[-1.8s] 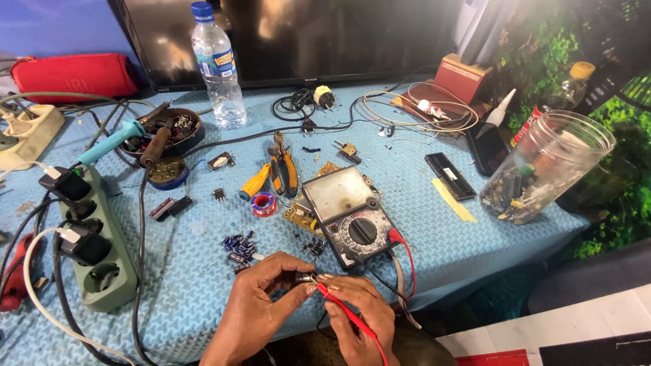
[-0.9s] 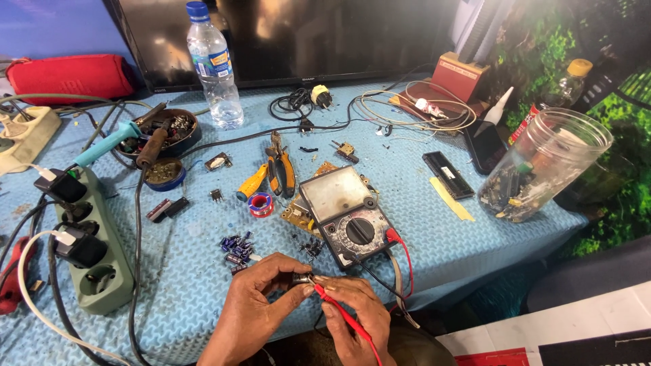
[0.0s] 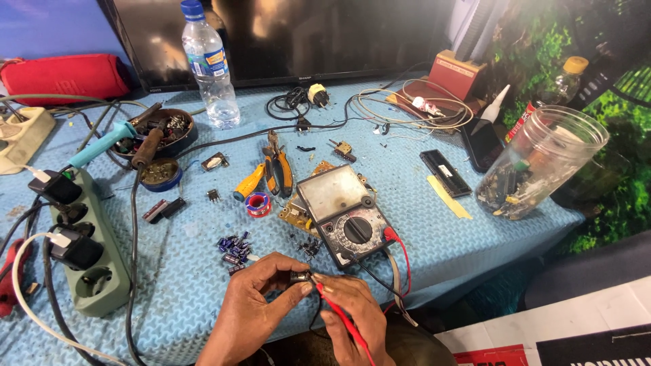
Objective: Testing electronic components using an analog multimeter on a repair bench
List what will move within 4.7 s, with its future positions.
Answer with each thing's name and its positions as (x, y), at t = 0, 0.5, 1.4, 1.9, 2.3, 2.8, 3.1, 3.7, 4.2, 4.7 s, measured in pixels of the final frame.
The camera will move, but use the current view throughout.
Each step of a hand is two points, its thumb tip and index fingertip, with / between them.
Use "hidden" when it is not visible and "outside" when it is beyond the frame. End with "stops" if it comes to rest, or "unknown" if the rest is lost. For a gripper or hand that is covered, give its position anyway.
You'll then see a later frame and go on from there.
red multimeter test probe: (342, 315) (346, 338) (355, 316) (350, 314) (349, 317) stops
right hand: (325, 312)/(320, 290) (335, 331)/(329, 315) (332, 299)/(323, 290) (327, 299)/(321, 290) (325, 301)/(319, 293) stops

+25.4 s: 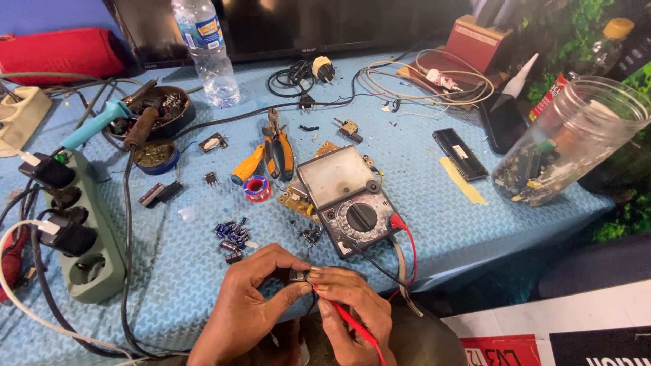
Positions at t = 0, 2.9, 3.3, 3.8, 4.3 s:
small black cylindrical capacitor: (297, 276) (289, 279) (290, 265) (257, 254) (261, 259)
red multimeter test probe: (345, 314) hidden (334, 291) (305, 274) (312, 273)
left hand: (309, 280)/(308, 271) (297, 274)/(300, 270) (298, 271)/(300, 255) (265, 260)/(268, 244) (271, 265)/(270, 253)
right hand: (322, 301)/(316, 293) (334, 300)/(314, 291) (317, 283)/(310, 272) (282, 253)/(274, 250) (289, 253)/(280, 247)

